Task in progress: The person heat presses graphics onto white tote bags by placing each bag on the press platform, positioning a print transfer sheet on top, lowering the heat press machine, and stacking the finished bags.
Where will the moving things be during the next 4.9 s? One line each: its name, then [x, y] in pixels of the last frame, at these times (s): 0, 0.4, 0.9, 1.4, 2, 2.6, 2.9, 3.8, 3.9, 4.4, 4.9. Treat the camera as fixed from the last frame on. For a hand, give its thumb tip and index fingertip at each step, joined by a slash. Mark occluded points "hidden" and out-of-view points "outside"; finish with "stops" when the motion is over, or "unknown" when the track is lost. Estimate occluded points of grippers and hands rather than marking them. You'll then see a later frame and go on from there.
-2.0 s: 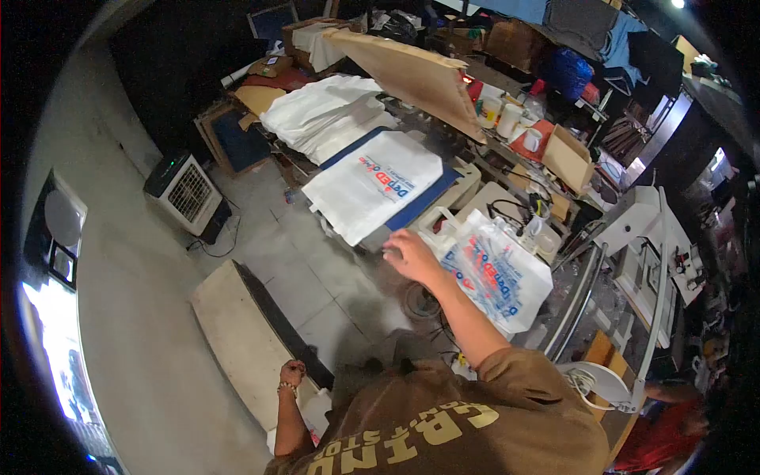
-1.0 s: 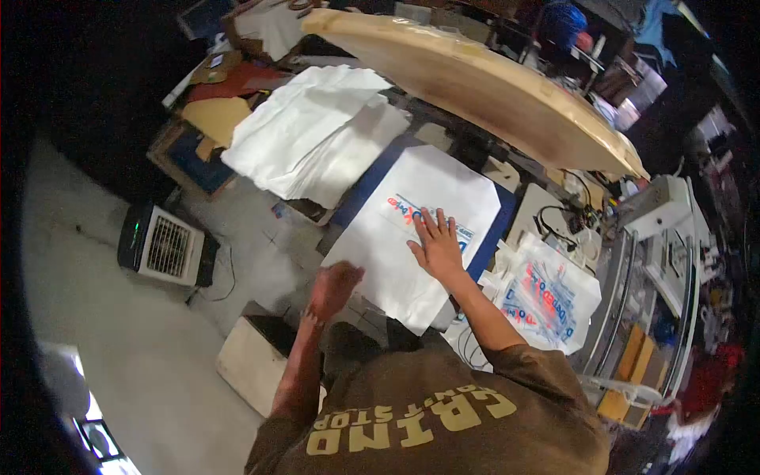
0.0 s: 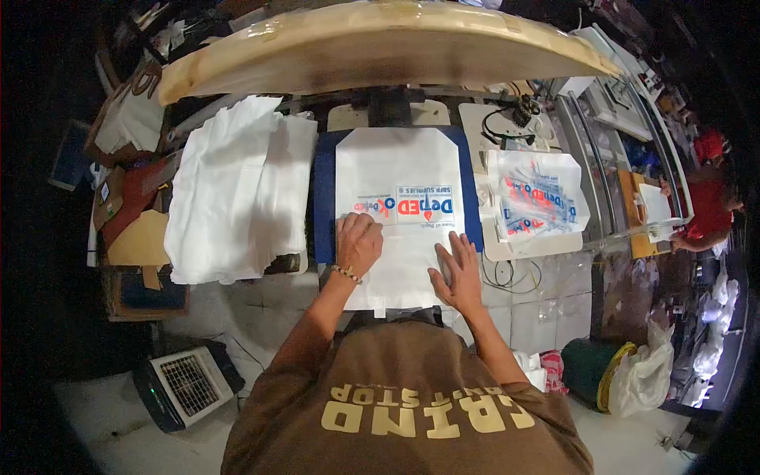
white tote bag with printed logo: [398, 218] [398, 218] [398, 218] [398, 218] [398, 218] [398, 218] [396, 219] [556, 390] [545, 403] [509, 401] [528, 396]
clear transfer film: [401, 207] [401, 207] [401, 207] [421, 205] [410, 200] [379, 172] [333, 129] hidden hidden hidden hidden
left hand: [378, 228]/[378, 226] [394, 231]/[389, 214] [445, 228]/[441, 224] [426, 198]/[423, 198] [412, 176]/[408, 177] [376, 145]/[370, 146] [311, 118]/[312, 116] [285, 297]/[287, 295] [284, 299]/[283, 293] [286, 330]/[280, 321] [351, 301]/[350, 301]
right hand: [434, 268]/[439, 243] [442, 268]/[452, 245] [452, 265]/[462, 246] [453, 265]/[463, 246] [452, 265]/[463, 246] [452, 265]/[463, 247] [447, 259]/[462, 240] [531, 403]/[532, 404] [522, 410]/[522, 409] [471, 398]/[477, 398] [488, 356]/[483, 356]

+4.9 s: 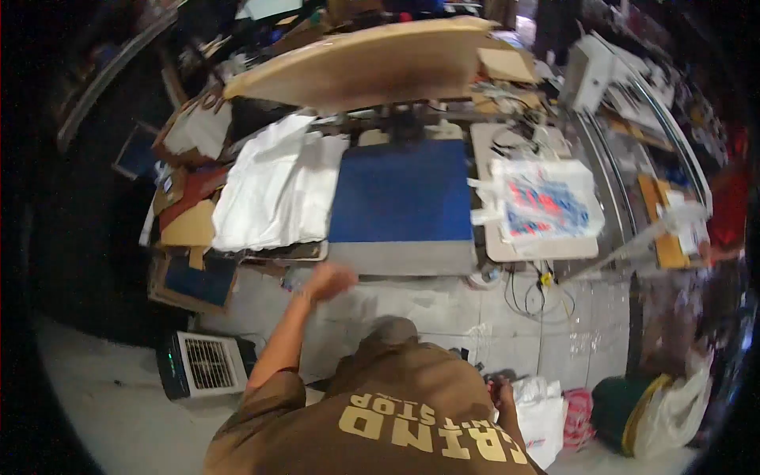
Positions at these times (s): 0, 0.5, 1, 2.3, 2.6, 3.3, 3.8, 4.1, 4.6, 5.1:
blank white tote bag: [264, 184] [254, 187] [248, 278] [421, 213] [421, 211] [418, 203] stops
stack of blank white tote bags: [275, 190] [275, 190] [275, 190] [269, 191] [277, 187] [268, 189] [238, 175] [262, 189] [270, 196] [250, 187]
left hand: [350, 274]/[352, 277] [258, 188]/[260, 187] [209, 267]/[213, 261] [285, 188]/[266, 175] [238, 160]/[235, 152] [271, 187]/[260, 170] [184, 151]/[184, 142] [259, 183]/[252, 161] [269, 189]/[258, 174] [196, 165]/[198, 157]
right hand: [499, 373]/[494, 373] [414, 294]/[422, 300] [289, 297]/[276, 268] [452, 264]/[450, 261] [447, 263]/[468, 250] [402, 240]/[407, 232] [331, 246]/[336, 244] [287, 186]/[296, 180] [301, 163]/[296, 173] [298, 173]/[299, 178]

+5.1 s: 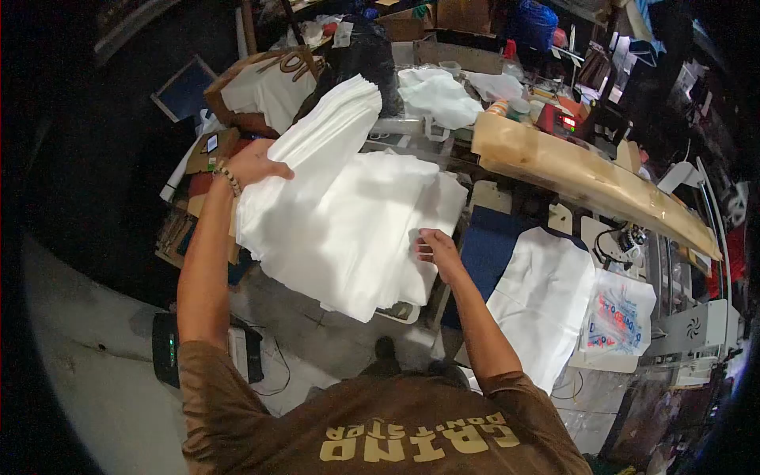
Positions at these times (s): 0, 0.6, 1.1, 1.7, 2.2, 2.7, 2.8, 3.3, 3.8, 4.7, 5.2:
stack of blank white tote bags: [338, 208] [350, 223] [334, 215] [315, 207] [325, 215] [346, 225] [347, 226] [350, 224] [350, 241] [312, 218] [291, 214]
left hand: [291, 175]/[291, 159] [329, 201]/[323, 178] [300, 187]/[304, 166] [256, 169]/[258, 156] [289, 187]/[292, 168] [313, 224]/[316, 193] [315, 223]/[317, 195] [321, 227]/[322, 193] [333, 231]/[335, 196] [252, 163]/[255, 142] [203, 161]/[208, 138]
right hand: [423, 228]/[418, 230] [394, 224]/[410, 219] [394, 226]/[412, 211] [394, 229]/[399, 209] [360, 207]/[371, 190] [398, 143]/[397, 138] [400, 143]/[398, 143] [403, 142]/[394, 139] [376, 181]/[416, 134] [375, 256]/[416, 222] [380, 252]/[420, 220]

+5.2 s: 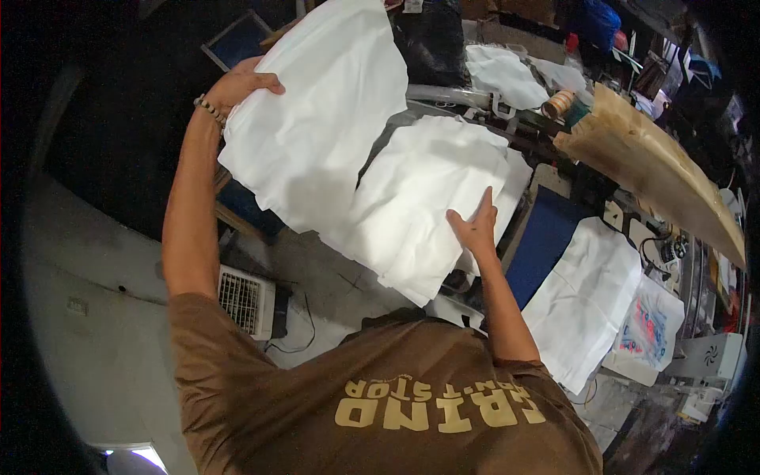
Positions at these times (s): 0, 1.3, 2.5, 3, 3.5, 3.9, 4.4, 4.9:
blank white tote bag: [582, 302] [582, 302] [582, 308] [570, 271] [566, 283] stops
stack of blank white tote bags: [362, 160] [412, 188] [436, 194] stops
left hand: [282, 86]/[286, 68] [344, 165]/[353, 166] [600, 316]/[597, 300] [569, 250]/[550, 241] [589, 290]/[599, 271] unknown
right hand: [450, 213]/[493, 187] [465, 195]/[475, 193] [609, 337]/[617, 335] [627, 299]/[629, 299] [598, 329]/[617, 323] [591, 358]/[583, 353] [562, 361]/[559, 364] [573, 366]/[588, 369]

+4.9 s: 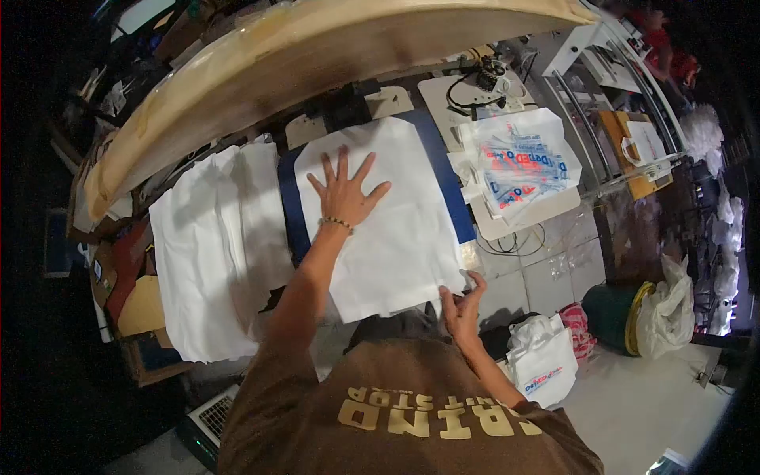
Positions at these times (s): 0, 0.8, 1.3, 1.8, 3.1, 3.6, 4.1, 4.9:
blank white tote bag: [378, 218] [385, 221] [385, 232] [386, 242] hidden [386, 262] [386, 262] [379, 220]
heat press upper plate with handle: [303, 74] [303, 74] [335, 130] [368, 189] [392, 228] hidden hidden [324, 64]
right hand: [442, 286]/[467, 271] [425, 299]/[426, 288] unknown

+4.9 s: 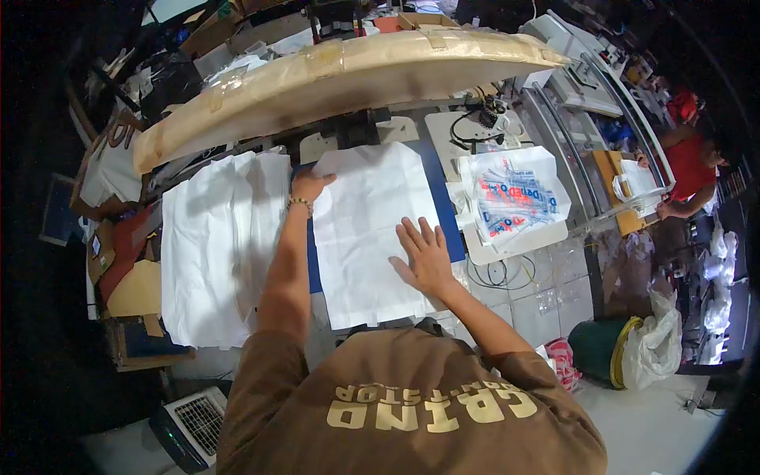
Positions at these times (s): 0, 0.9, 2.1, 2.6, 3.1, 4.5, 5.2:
left hand: [333, 173]/[312, 165] [418, 188]/[415, 159] [357, 190]/[358, 171] [357, 191]/[347, 167] [378, 226]/[366, 200] [372, 229]/[355, 204] [360, 234]/[360, 217]
right hand: [395, 257]/[400, 226] [400, 279]/[400, 248] [376, 316]/[359, 300] [366, 272]/[358, 251] [377, 260]/[375, 227] [392, 233]/[392, 203] [397, 250]/[390, 218]

